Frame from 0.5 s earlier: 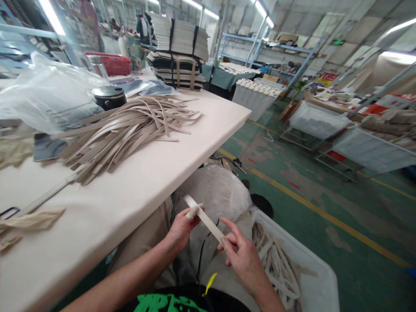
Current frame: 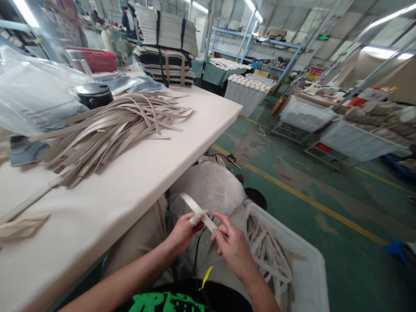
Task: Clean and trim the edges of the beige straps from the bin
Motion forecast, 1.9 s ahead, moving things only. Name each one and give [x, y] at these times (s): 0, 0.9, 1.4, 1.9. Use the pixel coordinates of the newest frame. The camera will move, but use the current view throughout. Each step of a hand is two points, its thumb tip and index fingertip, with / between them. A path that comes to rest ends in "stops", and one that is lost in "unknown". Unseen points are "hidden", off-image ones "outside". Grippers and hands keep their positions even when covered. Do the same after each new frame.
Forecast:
beige strap: [203, 217] [209, 226] [205, 245] [258, 265]
left hand: [202, 213]/[206, 216] [199, 217]/[205, 223] [198, 205]/[204, 207] [252, 265]/[245, 250]
right hand: [217, 230]/[212, 215] [209, 226]/[201, 225] [323, 274]/[309, 275] [271, 241]/[252, 237]

